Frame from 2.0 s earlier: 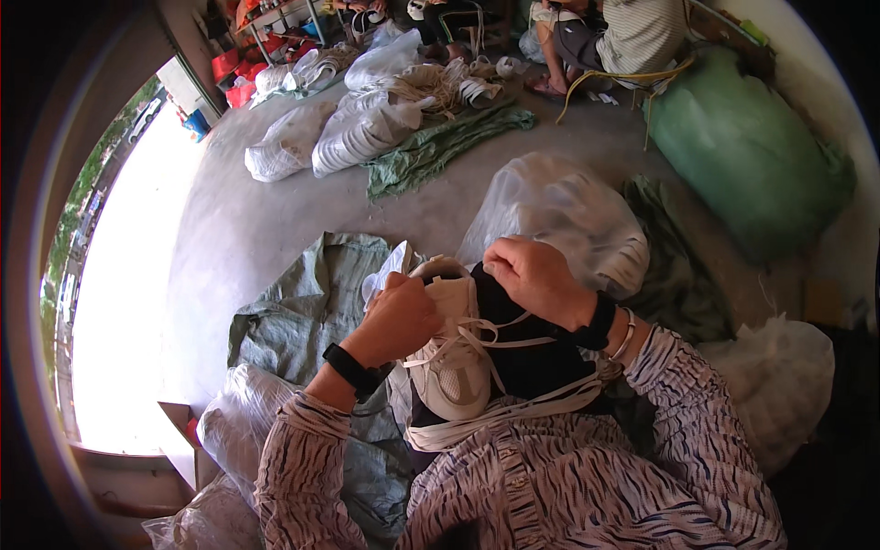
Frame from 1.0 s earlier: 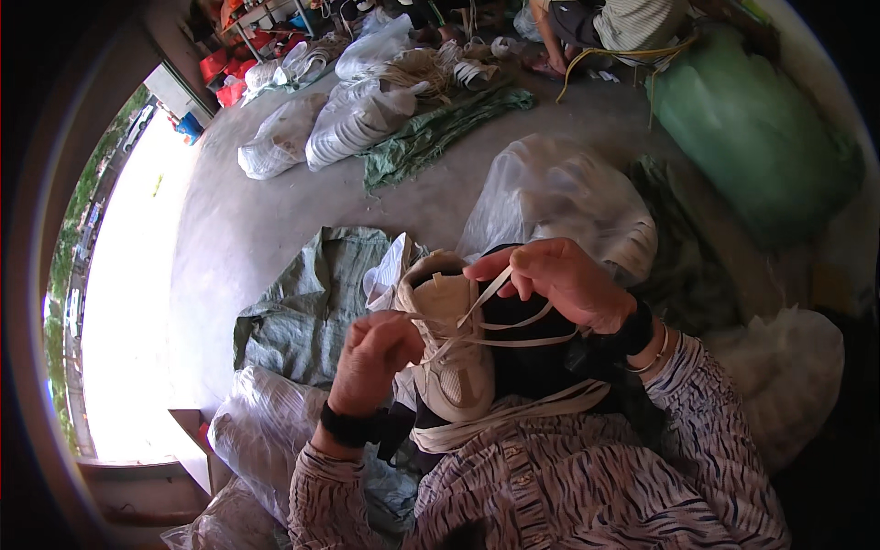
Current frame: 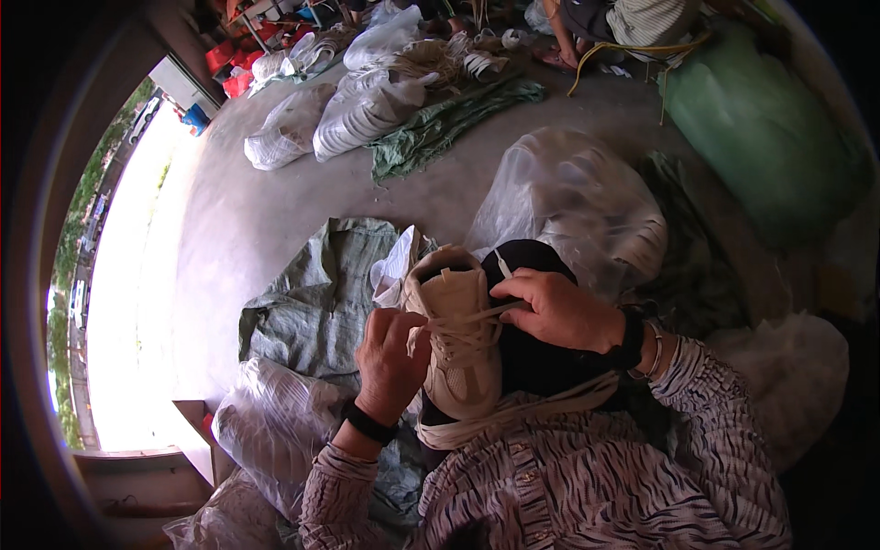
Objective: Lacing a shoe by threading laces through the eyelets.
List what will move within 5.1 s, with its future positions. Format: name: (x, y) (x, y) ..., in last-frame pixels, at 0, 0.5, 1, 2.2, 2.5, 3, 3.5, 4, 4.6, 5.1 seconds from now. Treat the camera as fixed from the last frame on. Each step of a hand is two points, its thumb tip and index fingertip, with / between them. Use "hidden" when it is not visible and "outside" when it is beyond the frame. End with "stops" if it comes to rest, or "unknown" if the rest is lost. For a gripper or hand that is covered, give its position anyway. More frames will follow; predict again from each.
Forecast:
left hand: (425, 332)/(419, 318) (425, 331)/(422, 324) (442, 332)/(427, 338) (367, 304)/(372, 314) (356, 297)/(362, 302) (290, 297)/(296, 302) (343, 346)/(348, 341) (408, 328)/(416, 328) (421, 326)/(429, 339) (422, 313)/(417, 296)
right hand: (508, 315)/(498, 297) (499, 315)/(489, 304) (495, 322)/(493, 314) (511, 335)/(510, 322) (481, 299)/(478, 295) (505, 274)/(498, 269) (623, 277)/(618, 275) (497, 310)/(498, 304) (500, 316)/(501, 314) (489, 307)/(487, 302)

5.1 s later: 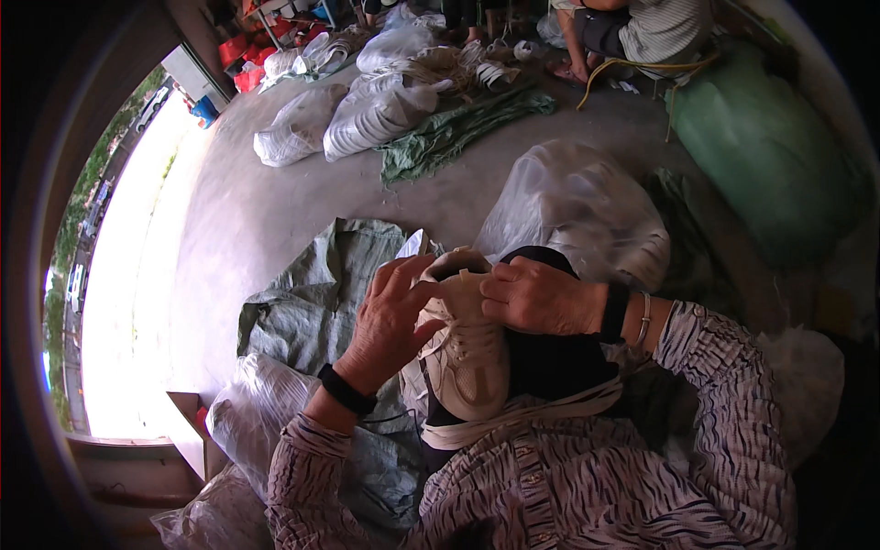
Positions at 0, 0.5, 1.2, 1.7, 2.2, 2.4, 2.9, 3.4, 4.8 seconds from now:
beige sneaker: (465, 338) (465, 339) (486, 338) (464, 338) (469, 341) (471, 338) (464, 339) (478, 347) (464, 334)
flat beige shoelace: (462, 334) (458, 335) (525, 313) (496, 309) (458, 335) (462, 304) (475, 295) (555, 317) (458, 326)
left hand: (435, 314)/(432, 296) (431, 331)/(440, 320) (494, 342)/(489, 328) (428, 319)/(437, 302) (429, 328)/(425, 301) (445, 334)/(438, 315) (431, 339)/(425, 326) (523, 303)/(534, 289) (292, 314)/(300, 326)
right hand: (502, 311)/(501, 306) (495, 320)/(496, 314) (511, 262)/(509, 261) (676, 104)/(654, 116) (444, 314)/(446, 306) (483, 216)/(487, 219) (629, 151)/(627, 152) unknown

